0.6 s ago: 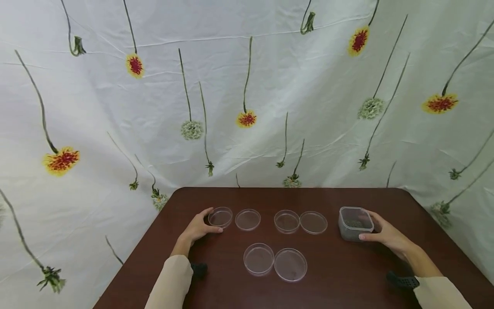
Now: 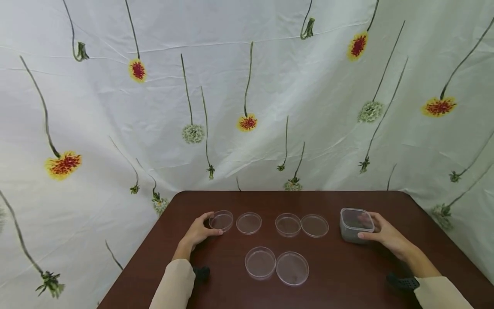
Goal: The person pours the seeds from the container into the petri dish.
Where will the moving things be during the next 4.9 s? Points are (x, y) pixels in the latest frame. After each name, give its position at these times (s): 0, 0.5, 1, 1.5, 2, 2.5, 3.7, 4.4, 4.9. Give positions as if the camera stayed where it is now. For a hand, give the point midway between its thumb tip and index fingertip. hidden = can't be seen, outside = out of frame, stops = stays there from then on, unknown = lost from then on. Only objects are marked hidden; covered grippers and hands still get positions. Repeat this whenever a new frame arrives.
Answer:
clear square plastic seed container: (357, 226) (347, 214) (332, 204) (306, 196) (284, 194) (263, 193) (237, 196) (230, 198) (229, 201)
right hand: (350, 222) (340, 211) (324, 200) (300, 191) (279, 189) (257, 188) (231, 196) (224, 196) (225, 199)

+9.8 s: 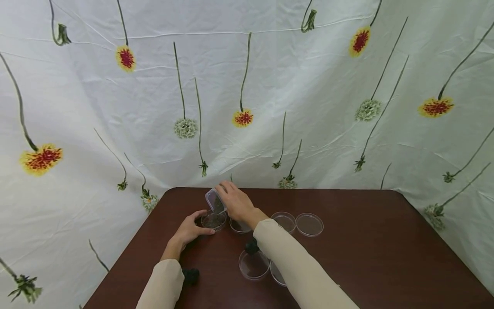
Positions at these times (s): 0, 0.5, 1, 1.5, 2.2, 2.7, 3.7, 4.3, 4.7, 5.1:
clear square plastic seed container: (216, 201) (218, 200) (219, 197) (222, 196) (224, 194) (225, 194) (226, 198) (231, 194) (236, 190) (240, 189)
right hand: (211, 197) (213, 196) (215, 194) (216, 194) (219, 192) (219, 192) (221, 193) (226, 189) (231, 186) (235, 185)

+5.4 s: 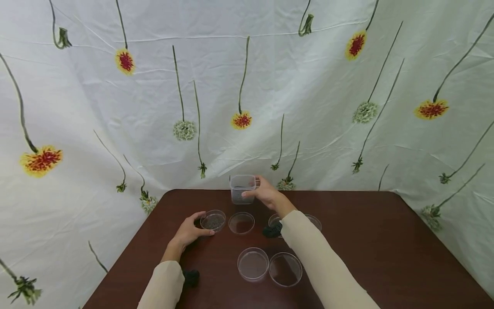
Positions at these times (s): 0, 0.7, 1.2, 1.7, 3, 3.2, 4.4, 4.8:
clear square plastic seed container: (243, 189) (255, 187) (265, 186) (271, 184) (299, 181) (304, 181) (338, 188) (351, 192)
right hand: (238, 186) (251, 183) (261, 182) (266, 181) (294, 176) (299, 177) (332, 182) (345, 187)

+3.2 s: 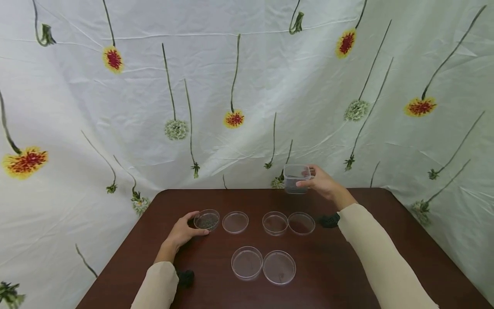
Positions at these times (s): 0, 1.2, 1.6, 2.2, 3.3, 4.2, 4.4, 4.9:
clear square plastic seed container: (297, 179) (330, 185) (343, 190) (355, 203) (367, 219) (379, 233) stops
right hand: (292, 175) (325, 180) (337, 184) (347, 198) (360, 214) (372, 229) stops

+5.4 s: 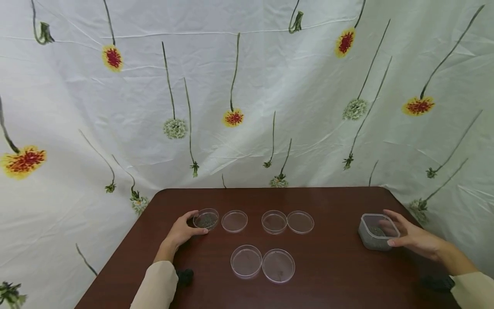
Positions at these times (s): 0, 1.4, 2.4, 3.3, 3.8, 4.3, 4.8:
right hand: (373, 222) (376, 182) (342, 177) (316, 175) (296, 175) (279, 175) (264, 181)

